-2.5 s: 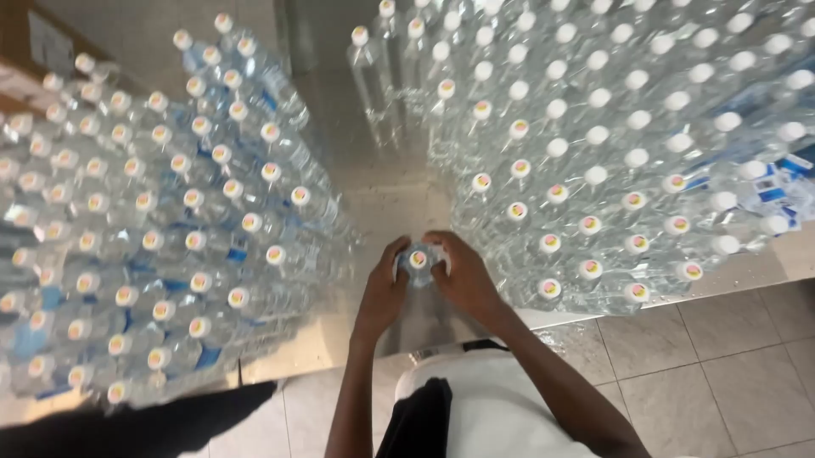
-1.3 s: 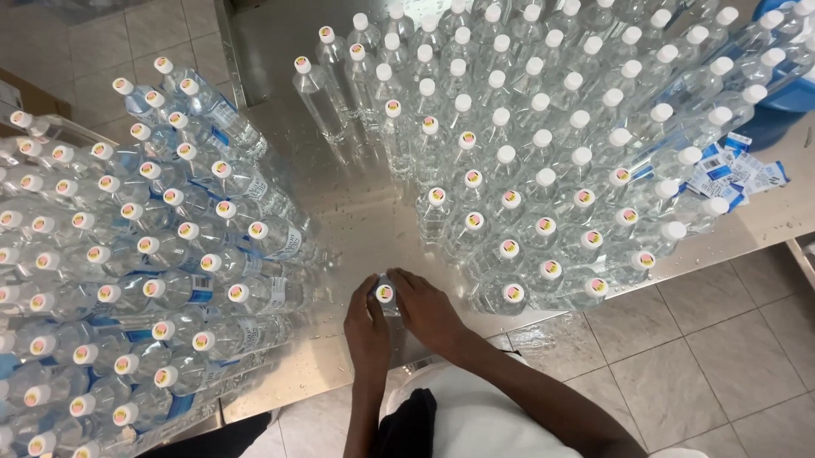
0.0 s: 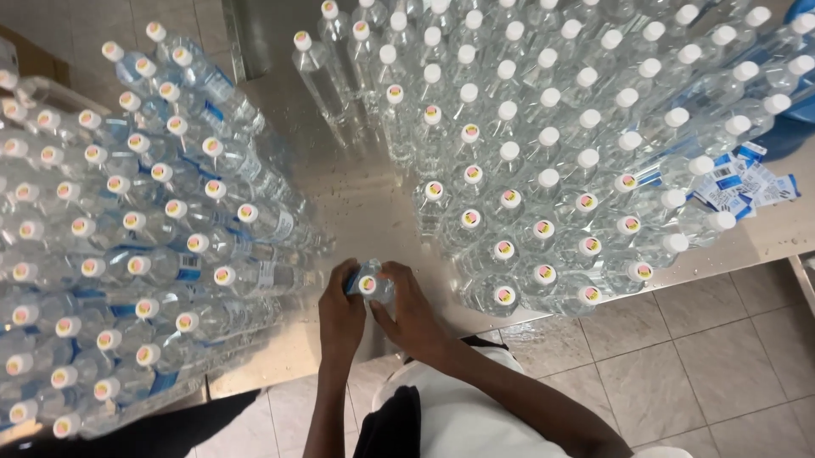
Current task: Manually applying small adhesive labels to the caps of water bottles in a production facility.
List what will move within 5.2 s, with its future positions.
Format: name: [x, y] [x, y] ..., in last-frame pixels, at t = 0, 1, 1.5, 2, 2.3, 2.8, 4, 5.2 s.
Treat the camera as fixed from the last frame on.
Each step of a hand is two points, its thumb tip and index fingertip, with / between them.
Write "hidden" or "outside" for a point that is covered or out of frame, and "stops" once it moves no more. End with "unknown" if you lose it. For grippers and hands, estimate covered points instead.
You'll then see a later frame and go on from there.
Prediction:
left hand: [351, 292]/[352, 260] [348, 280]/[353, 263] [346, 279]/[349, 261] [338, 292]/[337, 267] [338, 279]/[345, 260] [341, 295]/[338, 268] [336, 294]/[341, 265] [337, 278]/[343, 271]
right hand: [375, 300]/[378, 274] [386, 306]/[389, 302] [383, 282]/[376, 261] [378, 293]/[366, 265] [377, 285]/[360, 259] [375, 296]/[375, 261] [378, 297]/[379, 261] [358, 310]/[376, 259]

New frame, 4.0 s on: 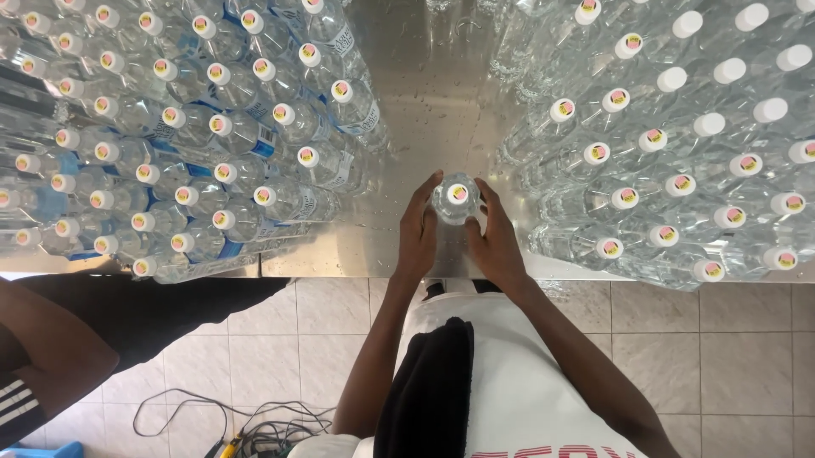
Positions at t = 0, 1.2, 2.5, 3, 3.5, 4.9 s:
clear water bottle with stickered cap: [456, 202] [453, 204] [403, 226] [278, 269] [269, 264] [269, 264]
clear water bottle with stickered cap: hidden hidden hidden hidden outside [458, 224]
left hand: [428, 205]/[439, 174] [425, 188]/[433, 183] [373, 215]/[374, 208] [315, 263]/[272, 270] [306, 281]/[261, 276] [403, 245]/[394, 231]
right hand: [472, 218]/[479, 180] [448, 226]/[479, 177] [404, 247]/[420, 211] [347, 242]/[347, 196] outside outside

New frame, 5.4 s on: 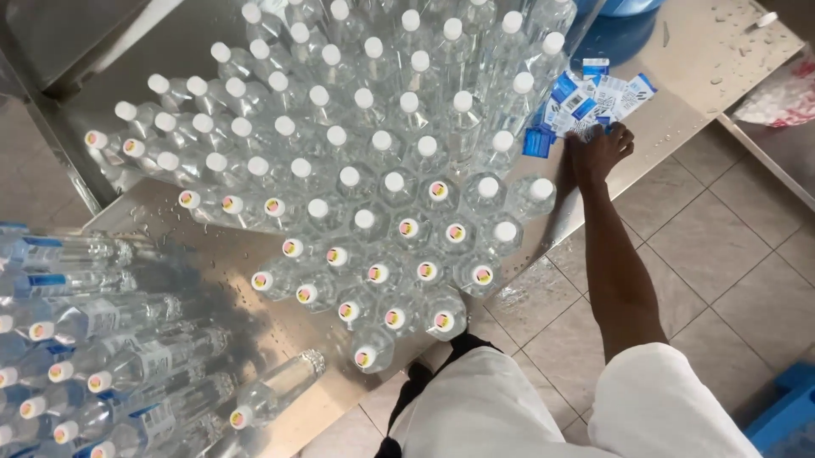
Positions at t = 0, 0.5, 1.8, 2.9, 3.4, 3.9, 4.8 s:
blue and white sleeve label: [596, 129] [596, 134] outside outside outside outside outside
right hand: [573, 128]/[596, 127] [620, 131]/[600, 141] outside outside/[232, 445] outside/[232, 434] outside outside

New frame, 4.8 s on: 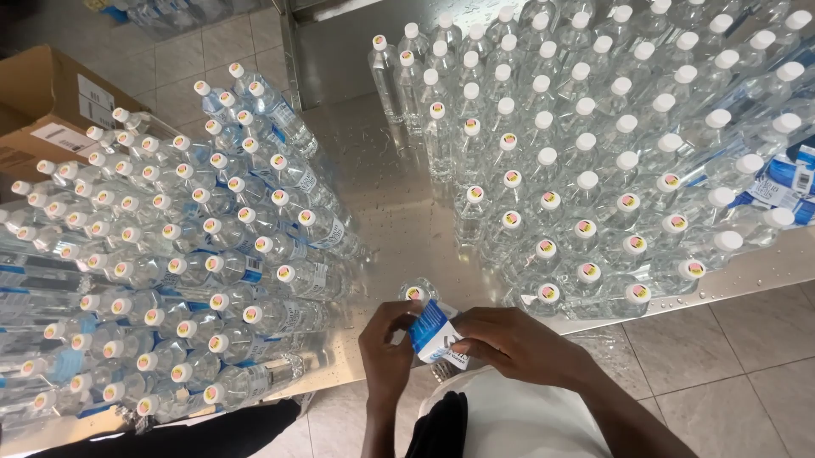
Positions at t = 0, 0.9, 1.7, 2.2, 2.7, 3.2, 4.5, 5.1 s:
blue and white sleeve label: [438, 335] [418, 303] [417, 283] [414, 290] stops
left hand: [420, 322]/[420, 305] [393, 302]/[399, 286] [397, 292]/[397, 279] [395, 298]/[402, 282] [402, 294]/[407, 279] [400, 291]/[403, 277] [396, 292]/[402, 277] [393, 295]/[400, 277]
right hand: [457, 351]/[455, 345] [435, 330]/[419, 333] [422, 321]/[413, 311] [425, 324]/[420, 322] [432, 296]/[417, 282] [429, 291]/[412, 273] [433, 290]/[429, 272] [437, 300]/[431, 271]

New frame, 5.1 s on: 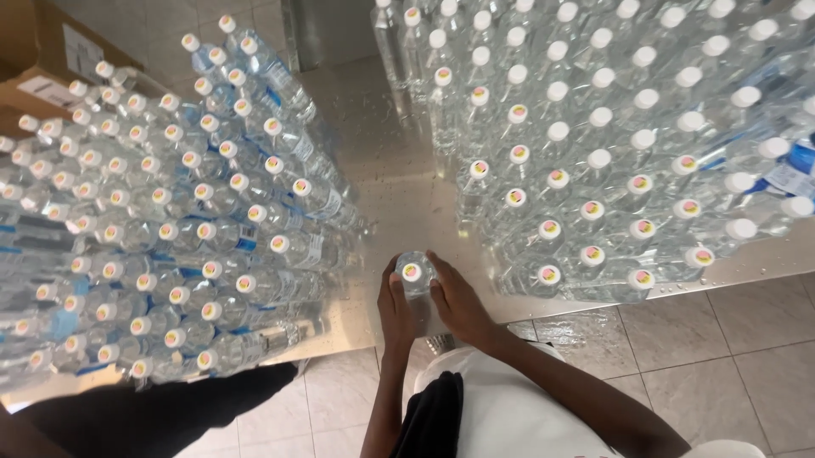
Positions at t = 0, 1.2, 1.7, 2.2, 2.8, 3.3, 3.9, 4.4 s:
clear water bottle with stickered cap: [415, 276] [411, 279] [413, 281] [399, 290] [278, 331] stops
clear water bottle with stickered cap: [474, 193] [474, 193] [474, 193] [474, 193] [474, 193] [468, 194] [442, 264] [438, 281]
blue and white sleeve label: [415, 275] [412, 282] [413, 284] [396, 292] [285, 331] stops
blue and white sleeve label: hidden hidden hidden hidden hidden hidden [810, 185] outside
left hand: [389, 276]/[398, 257] [385, 284]/[393, 258] [386, 280]/[391, 271] [367, 290]/[372, 285] [346, 323]/[343, 312] [475, 214]/[457, 174] [456, 284]/[426, 251] [432, 314]/[392, 257]
right hand: [435, 282]/[430, 252] [437, 285]/[431, 259] [434, 302]/[435, 258] [395, 315]/[412, 276] [375, 329]/[370, 284] outside [783, 173]/[805, 185] outside

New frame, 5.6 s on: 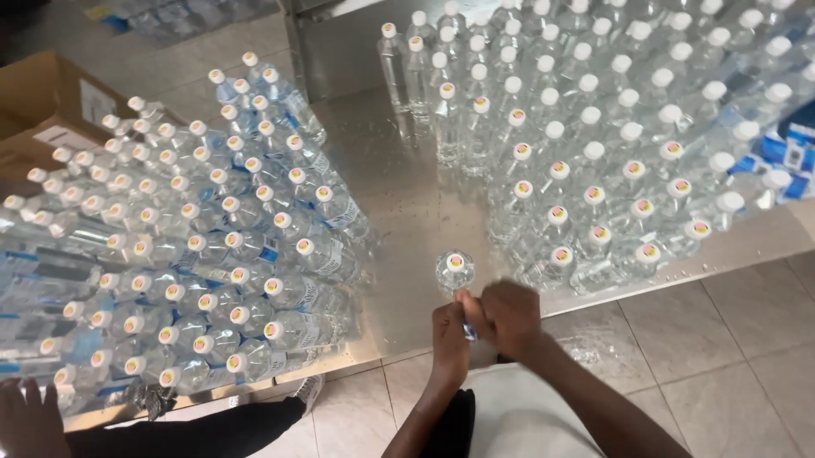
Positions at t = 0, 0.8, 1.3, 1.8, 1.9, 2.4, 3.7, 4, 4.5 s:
blue and white sleeve label: [469, 327] [489, 303] [478, 310] [464, 291] [468, 294] [464, 267] [450, 259] stops
left hand: [458, 296]/[457, 330] [480, 298]/[477, 281] [471, 307]/[458, 295] [457, 287]/[452, 269] [453, 279]/[455, 268] [420, 264]/[434, 246] [436, 259]/[441, 249] [435, 262]/[440, 249] [438, 258]/[446, 256]
right hand: [462, 310]/[487, 328] [493, 307]/[499, 292] [480, 298]/[489, 292] [486, 316]/[493, 309] [489, 318]/[499, 312] [482, 296]/[471, 296] [480, 282]/[456, 278] [480, 288]/[447, 274] [463, 292]/[449, 279]

